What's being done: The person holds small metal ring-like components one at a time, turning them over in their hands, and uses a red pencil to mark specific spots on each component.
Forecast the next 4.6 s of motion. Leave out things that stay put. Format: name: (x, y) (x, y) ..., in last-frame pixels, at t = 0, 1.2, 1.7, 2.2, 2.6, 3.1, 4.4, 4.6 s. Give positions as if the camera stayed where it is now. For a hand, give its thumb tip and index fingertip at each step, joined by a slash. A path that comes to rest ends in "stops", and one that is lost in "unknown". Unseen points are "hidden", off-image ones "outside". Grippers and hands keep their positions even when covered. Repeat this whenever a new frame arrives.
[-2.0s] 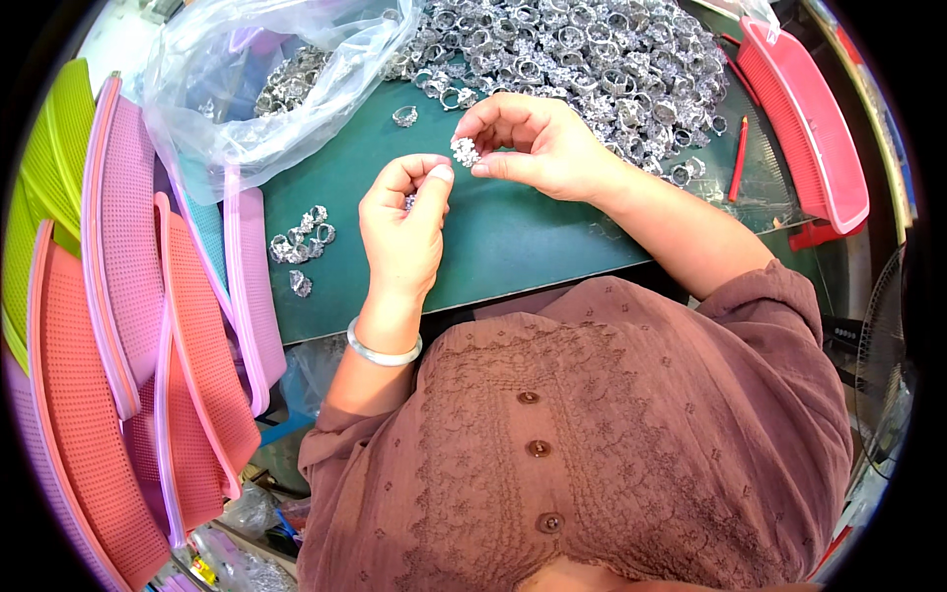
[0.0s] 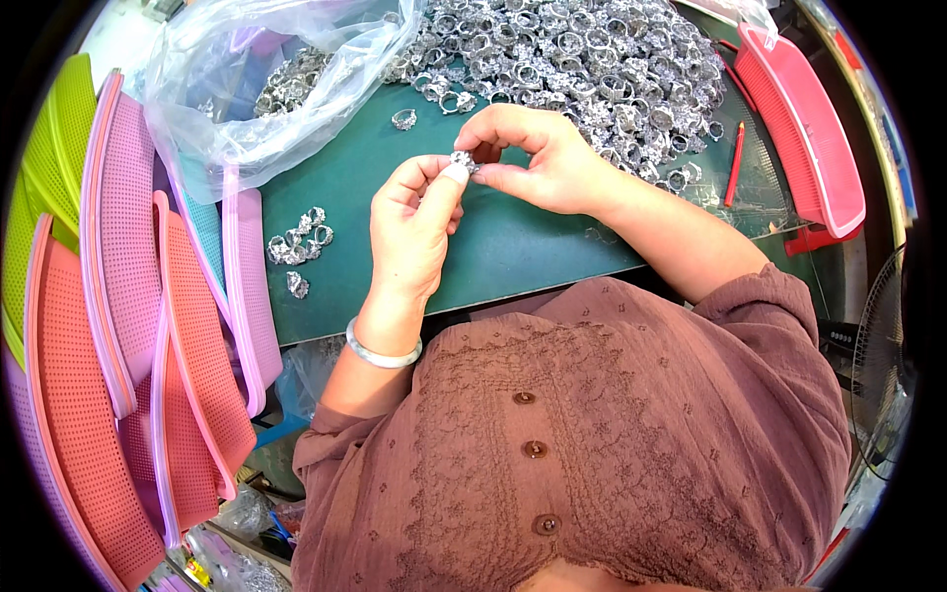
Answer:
ornate silver ring: (463, 161) (400, 231) (433, 212) (439, 210) (439, 208) (440, 212) hidden hidden
ornate silver ring: (404, 118) (395, 129) (449, 147) (455, 146) stops
left hand: (456, 168)/(461, 166) (391, 191)/(402, 180) (437, 159)/(443, 154) (443, 158)/(450, 153) stops
right hand: (482, 176)/(465, 151) (422, 132)/(409, 126) (461, 165)/(442, 131) (466, 165)/(446, 135) (467, 167)/(448, 135) (469, 171)/(450, 137) stops

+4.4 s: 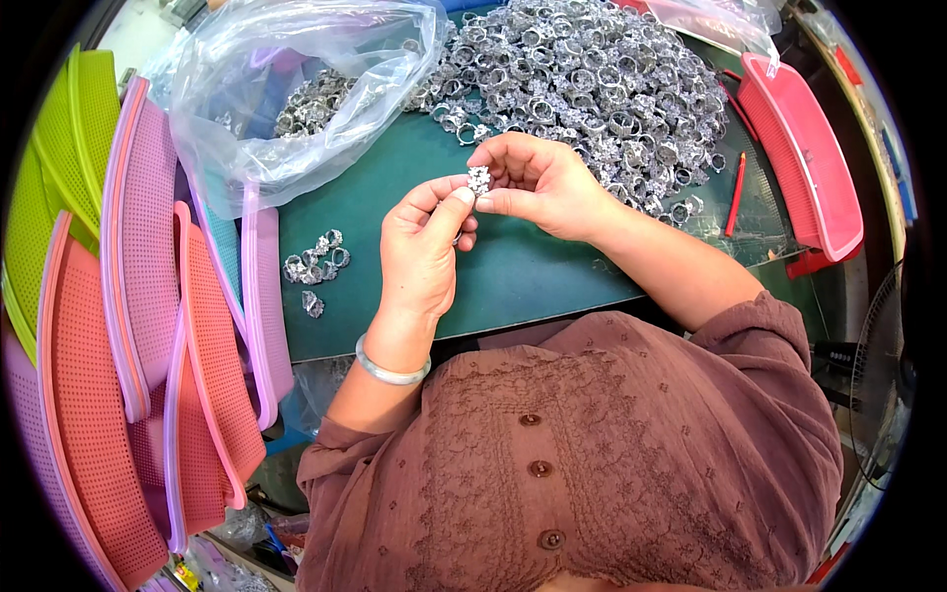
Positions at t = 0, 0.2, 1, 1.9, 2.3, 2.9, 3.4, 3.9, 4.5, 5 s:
ornate silver ring: (478, 181) (479, 180) (481, 182) (406, 185) hidden hidden hidden hidden hidden hidden
left hand: (464, 190)/(472, 183) (464, 190)/(472, 183) (467, 190)/(473, 185) (372, 161)/(414, 145) (302, 87)/(284, 76) (464, 174)/(472, 173) (468, 180)/(473, 173) stops
right hand: (484, 203)/(471, 171) (485, 202)/(474, 174) (484, 201)/(476, 171) (528, 121)/(516, 105) (491, 132)/(485, 127) (497, 179)/(481, 170) (493, 174)/(485, 175) (492, 175)/(488, 177) (493, 185)/(489, 174) (491, 186)/(480, 160)

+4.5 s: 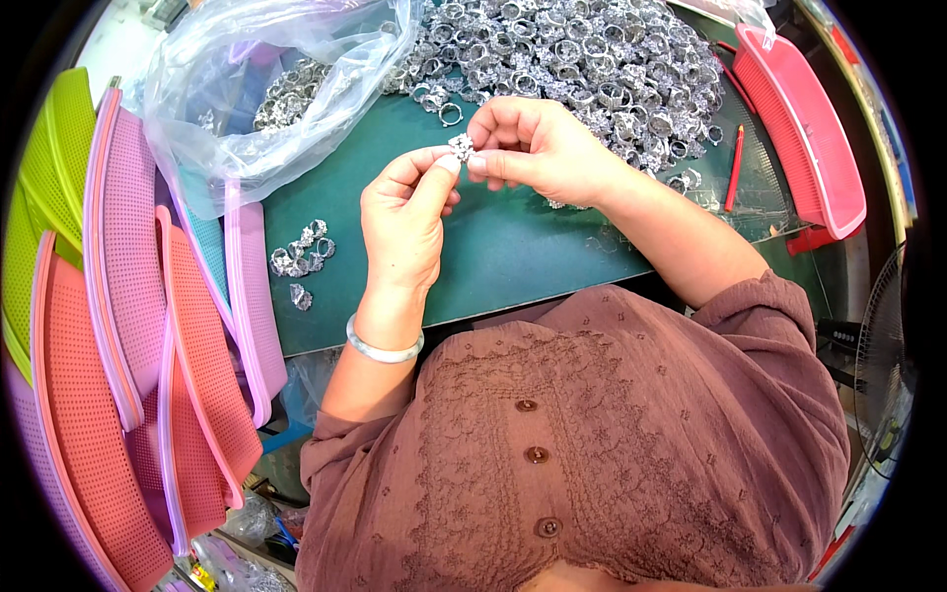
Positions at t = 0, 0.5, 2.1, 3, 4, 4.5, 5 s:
ornate silver ring: (460, 147) (461, 149) (463, 150) (429, 170) (419, 219) (442, 225) hidden
ornate silver ring: (450, 114) (450, 114) (450, 114) (450, 114) (441, 137) (461, 165) (466, 165)
left hand: (452, 158)/(454, 153) (451, 160)/(454, 155) (450, 161)/(456, 155) (407, 167)/(440, 151) (419, 175)/(426, 166) (449, 177)/(457, 168) (451, 175)/(459, 167)
right hand: (475, 164)/(471, 153) (473, 165)/(461, 139) (477, 165)/(462, 141) (481, 115)/(469, 105) (455, 145)/(443, 124) (486, 178)/(455, 150) (489, 176)/(461, 152)

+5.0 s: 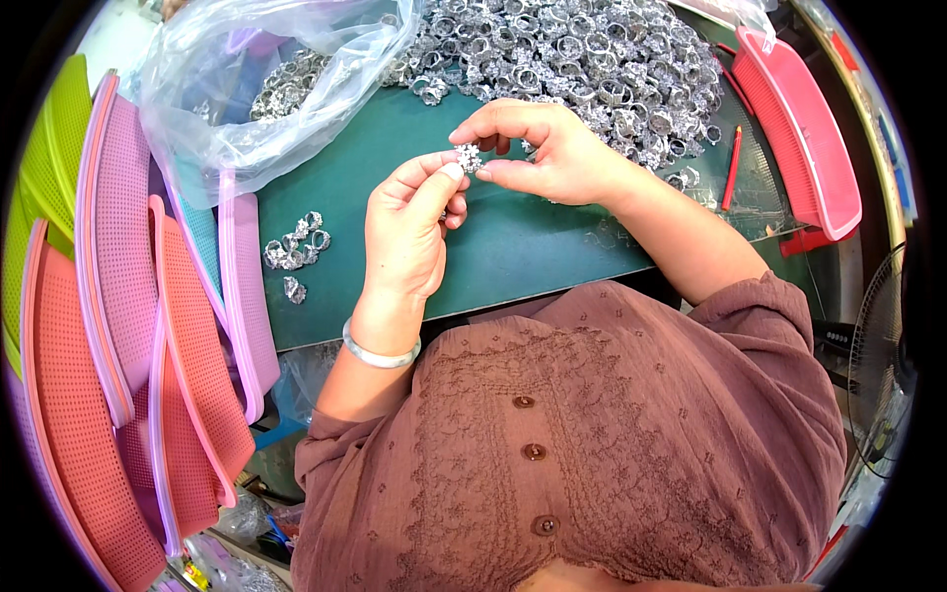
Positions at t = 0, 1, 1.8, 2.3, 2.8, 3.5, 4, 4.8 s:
ornate silver ring: (468, 157) (472, 157) (452, 158) (452, 194) hidden hidden hidden hidden
ornate silver ring: hidden hidden hidden (520, 138) (473, 151) (481, 152) stops
left hand: (451, 168)/(459, 160) (454, 169)/(462, 160) (427, 153)/(458, 147) (439, 168)/(451, 152) (473, 166)/(476, 162) (483, 174)/(482, 162) stops
right hand: (489, 170)/(461, 144) (492, 170)/(464, 143) (545, 90)/(525, 79) (535, 136)/(533, 132) (505, 167)/(491, 142) (499, 172)/(473, 126) (500, 175)/(476, 139) (499, 173)/(480, 140)

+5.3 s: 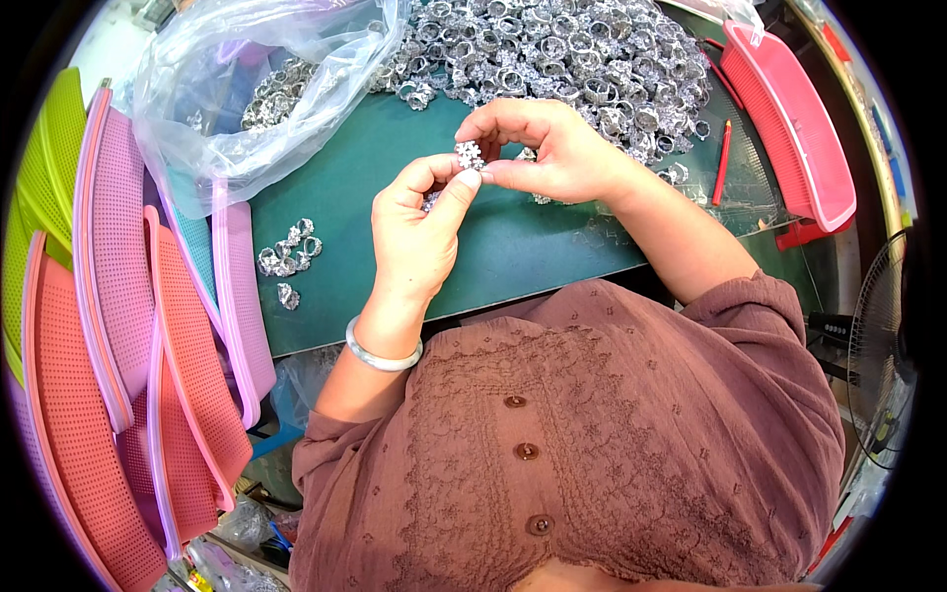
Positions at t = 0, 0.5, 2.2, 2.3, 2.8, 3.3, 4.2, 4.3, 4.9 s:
ornate silver ring: (431, 201) (431, 201) (427, 214) (428, 215) (423, 218) (422, 223) (428, 221) stops
ornate silver ring: hidden hidden (438, 192) (438, 192) (441, 182) (441, 184) (447, 178) stops
left hand: (471, 177)/(471, 167) (472, 176)/(472, 166) (416, 177)/(445, 173) (416, 177)/(446, 175) (414, 170)/(449, 163) (416, 171)/(440, 160) (420, 164)/(443, 168) stops

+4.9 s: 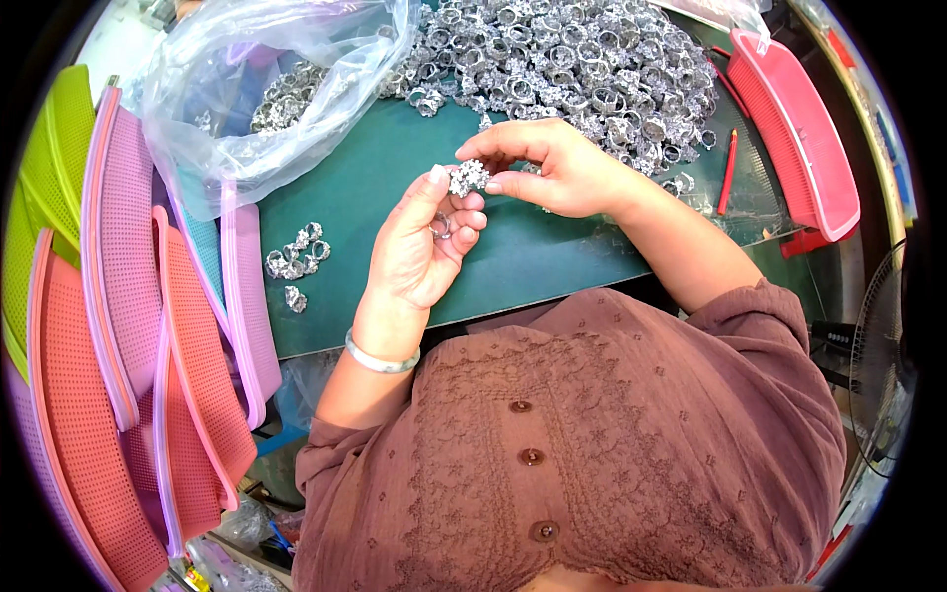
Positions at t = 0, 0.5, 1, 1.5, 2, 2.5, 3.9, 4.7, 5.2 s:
red pencil: (728, 172) (728, 172) (728, 172) (727, 184) (742, 185) (615, 221) (602, 226) (600, 218) (604, 215)
ornate silver ring: (440, 228) (437, 224) (453, 233) (468, 245) (463, 256) (477, 258) hidden hidden (484, 259)
ornate silver ring: (460, 182) (461, 212) hidden hidden hidden hidden hidden hidden hidden
ornate silver ring: (475, 175) (474, 171) (470, 191) (490, 208) (486, 220) (497, 227) hidden hidden (504, 230)
left hand: (432, 171)/(455, 176) (426, 174)/(454, 176) (445, 178)/(476, 187) (468, 196)/(499, 196) (465, 210)/(492, 210) (483, 214)/(503, 217) unknown
right hand: (497, 184)/(467, 158) (496, 183)/(463, 158) (518, 197)/(484, 151) (744, 175)/(732, 155) (759, 154)/(719, 166) (560, 228)/(573, 215) (548, 231)/(549, 226) (546, 228)/(544, 224) (550, 224)/(550, 222)

